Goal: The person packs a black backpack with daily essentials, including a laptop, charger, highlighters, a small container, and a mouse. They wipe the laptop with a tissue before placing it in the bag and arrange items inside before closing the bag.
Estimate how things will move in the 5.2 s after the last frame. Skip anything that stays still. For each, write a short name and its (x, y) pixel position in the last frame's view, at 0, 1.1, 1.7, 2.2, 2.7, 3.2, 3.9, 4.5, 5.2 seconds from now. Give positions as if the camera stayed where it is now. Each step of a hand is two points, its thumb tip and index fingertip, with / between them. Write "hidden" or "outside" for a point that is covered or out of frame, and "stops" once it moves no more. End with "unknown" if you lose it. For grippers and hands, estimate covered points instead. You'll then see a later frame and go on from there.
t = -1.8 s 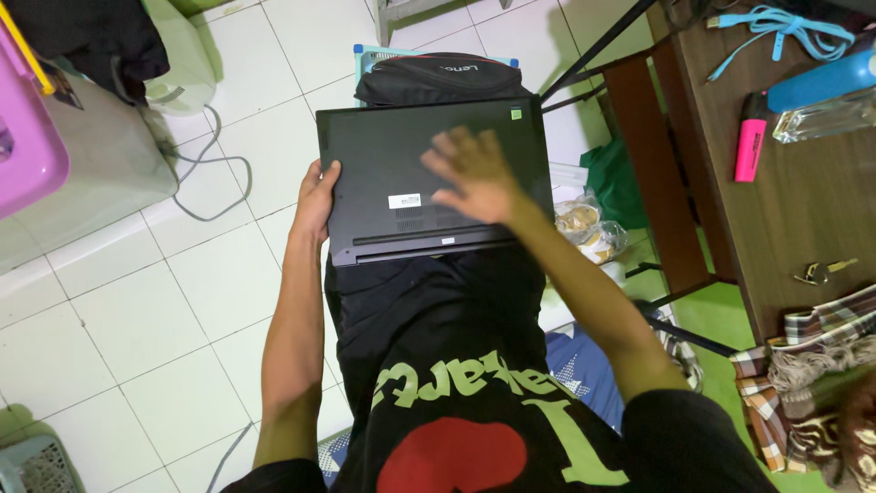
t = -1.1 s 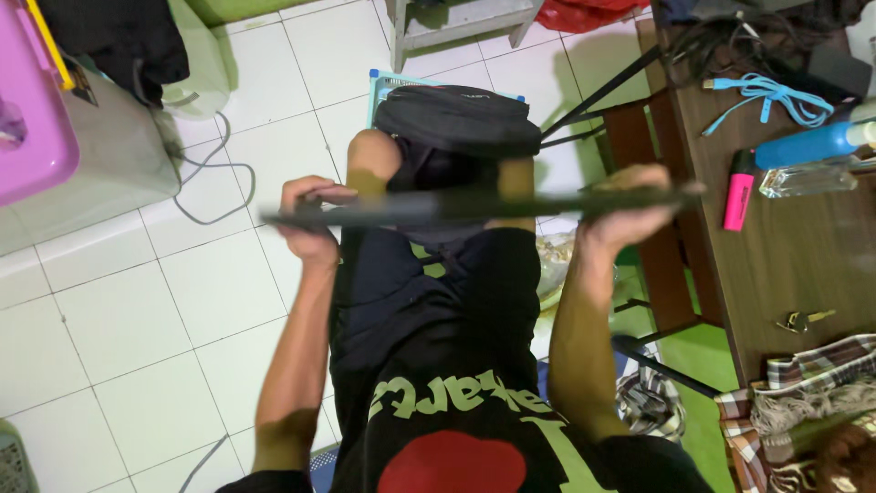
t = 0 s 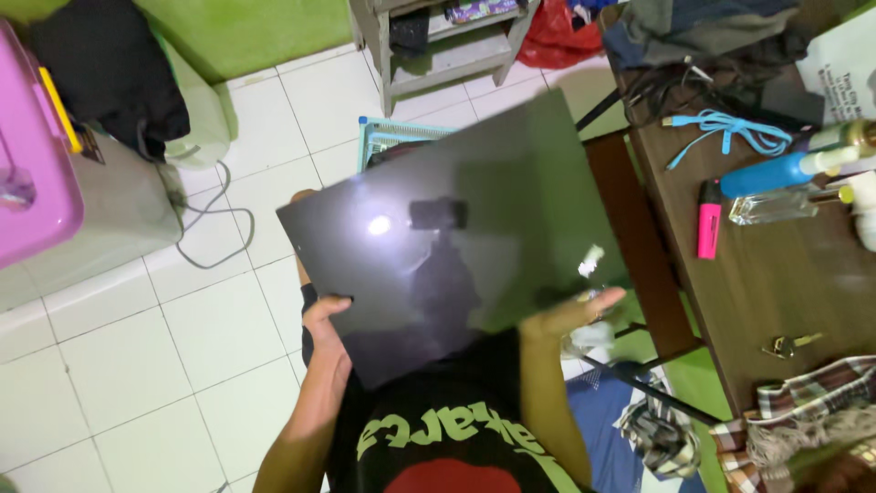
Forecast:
black laptop: (454, 236) outside outside outside outside outside (488, 1) (473, 25) (473, 25)
black Lenovo backpack: (397, 155) (397, 155) (397, 155) (397, 155) (397, 155) (397, 155) (397, 155) (397, 155) (492, 76)
left hand: (341, 302)/(360, 272) (443, 97)/(445, 93) (457, 91)/(454, 96) (459, 76)/(453, 79) (453, 81)/(451, 80) (458, 96)/(456, 91) (436, 95)/(443, 90) (437, 79)/(437, 78) (476, 129)/(468, 117)
right hand: (578, 259)/(571, 237) (559, 107)/(557, 105) (548, 89)/(550, 88) (543, 86)/(538, 86) (548, 75)/(534, 78) (546, 60)/(533, 58) (530, 53)/(524, 49) (519, 56)/(513, 59) (483, 102)/(480, 93)

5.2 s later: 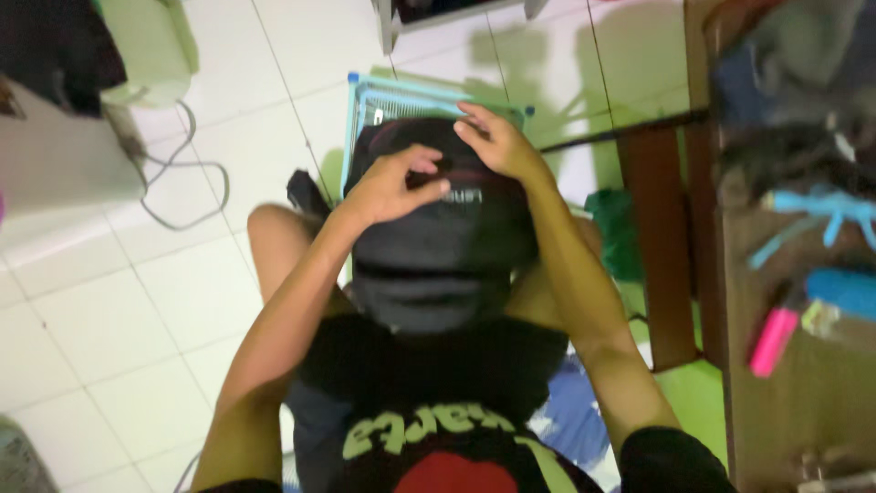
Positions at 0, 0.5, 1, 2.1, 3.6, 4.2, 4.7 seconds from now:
black Lenovo backpack: (441, 226) (432, 204) (421, 204) (428, 201) (424, 246) (434, 234) (434, 234)
black wallet: hidden hidden hidden hidden (448, 218) (421, 237) (424, 217)
left hand: (442, 190)/(434, 159) (420, 218)/(421, 197) (383, 129)/(374, 124) (394, 121)/(385, 114) (400, 164)/(402, 143) (385, 229)/(427, 202) (380, 211)/(426, 221)
right hand: (462, 127)/(462, 106) (436, 293)/(440, 264) (404, 373)/(418, 337) (417, 265)/(415, 264) (445, 255)/(474, 225) (498, 239)/(505, 199) (517, 177)/(509, 146)

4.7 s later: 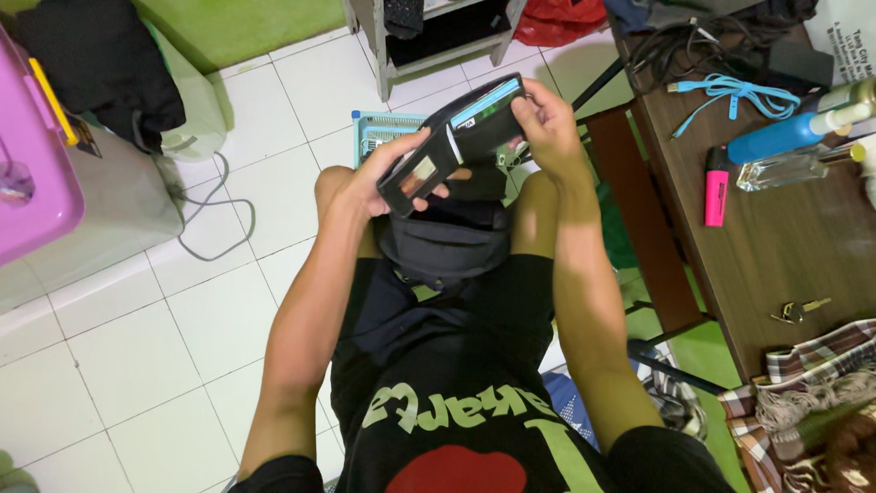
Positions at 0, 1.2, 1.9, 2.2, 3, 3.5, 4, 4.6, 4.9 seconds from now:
black Lenovo backpack: (445, 230) (445, 230) (445, 230) (445, 230) (437, 219) (425, 203) (428, 212) (424, 209) (409, 207)
black wallet: (452, 141) (675, 195) (837, 213) (805, 220) (785, 213) stops
left hand: (422, 128)/(453, 148) (675, 159)/(661, 145) (814, 204)/(816, 186) (787, 220)/(791, 196) (509, 210)/(508, 191) (416, 232)/(422, 209) (442, 208)/(426, 192) (413, 247)/(423, 209) (389, 222)/(393, 214)
right hand: (515, 102)/(507, 87) (678, 231)/(724, 206) (799, 246)/(848, 218) (769, 250)/(806, 223) (537, 207)/(543, 189) (436, 212)/(439, 196) (479, 170)/(483, 170) (467, 163)/(474, 166) (449, 159)/(456, 166)

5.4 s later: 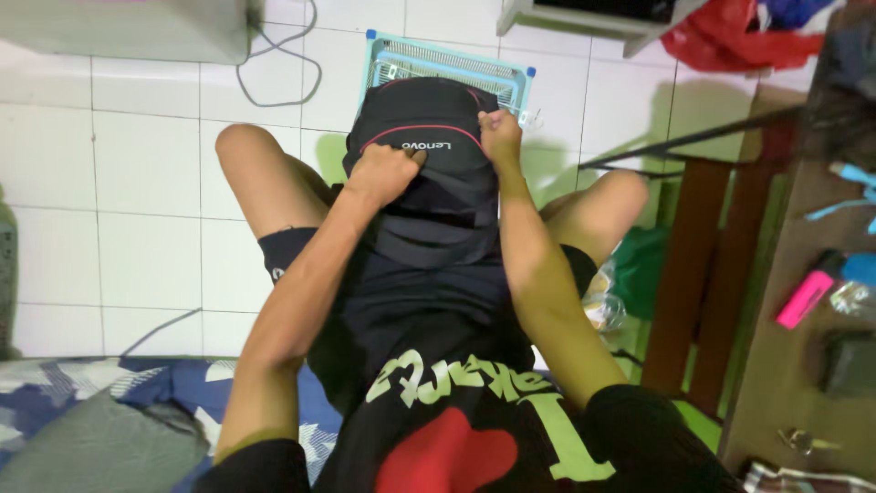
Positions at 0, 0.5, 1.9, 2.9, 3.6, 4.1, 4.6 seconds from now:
black Lenovo backpack: (427, 167) (417, 163) (419, 187) (411, 176) (416, 155) stops
pastel tube with green cap: hidden hidden hidden hidden (658, 212) (837, 383) (827, 399)
brown tube with gold cap: hidden hidden hidden hidden (690, 208) (845, 401) (838, 445)
left hand: (408, 165)/(416, 155) (405, 186)/(419, 168) (407, 100)/(406, 99) (405, 134)/(401, 114) (669, 182)/(674, 194) (858, 414)/(847, 407) (842, 429)/(833, 415)
right hand: (482, 112)/(490, 121) (468, 122)/(483, 119) (434, 167)/(438, 158) (428, 145)/(431, 148) (638, 281)/(667, 267) (767, 429)/(815, 438) (814, 441)/(862, 476)

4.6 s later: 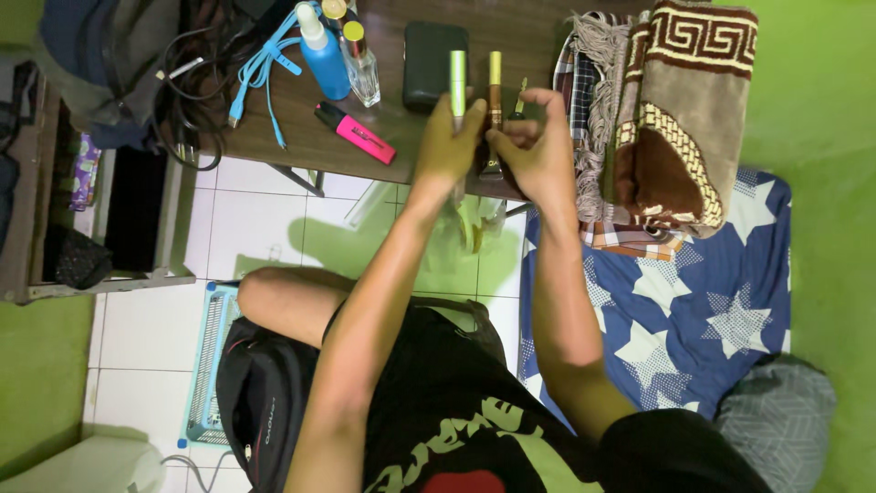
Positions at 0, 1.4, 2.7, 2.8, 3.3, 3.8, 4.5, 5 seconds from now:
black Lenovo backpack: (267, 404) (267, 404) (318, 396) (317, 393) (319, 383) (313, 381) (297, 390) (297, 390)
pastel tube with green cap: (457, 107) (504, 78) hidden hidden hidden hidden (529, 52) (529, 52)
brown tube with gold cap: (494, 112) (481, 78) hidden hidden hidden hidden (510, 58) (510, 58)
round orange and white container: hidden hidden hidden hidden hidden hidden (227, 424) (328, 264)
left hand: (482, 102)/(476, 97) (497, 113)/(486, 89) (212, 424)/(203, 423) (213, 425)/(202, 423) (207, 420)/(207, 412) (206, 426)/(207, 410) (189, 460)/(183, 438) (320, 294)/(300, 261)
right hand: (491, 134)/(523, 94) (498, 118)/(509, 95) (293, 429)/(287, 420) (291, 414)/(291, 410) (245, 389)/(245, 381) (247, 388)/(249, 383) (235, 435)/(219, 445) (341, 277)/(316, 264)

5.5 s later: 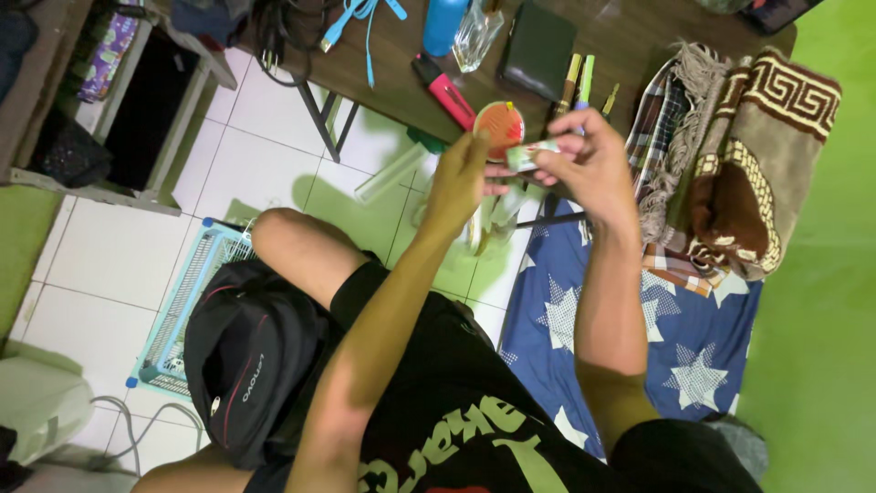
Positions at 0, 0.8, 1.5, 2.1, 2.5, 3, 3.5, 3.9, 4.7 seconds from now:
black Lenovo backpack: (253, 363) (253, 363) (253, 363) (289, 356) (289, 348) (303, 335) (292, 336) (271, 353) (191, 430)
round orange and white container: (498, 129) (534, 101) (541, 118) stops
small white bottle with red top: (534, 153) (557, 90) (563, 80) stops
left hand: (484, 133)/(500, 136) (536, 101)/(524, 93) (382, 208)/(375, 185) (221, 386)/(203, 368) (215, 393)/(162, 368) (226, 382)/(173, 365) (231, 376)/(179, 362) (198, 380)/(192, 374) (156, 355)/(125, 353)
right hand: (540, 150)/(553, 126) (549, 90)/(563, 55) (561, 96)/(596, 44) (232, 371)/(214, 365) (236, 357)/(197, 335) (247, 338)/(221, 325) (239, 339)/(222, 327) (252, 354)/(243, 347) (166, 322)/(152, 321)

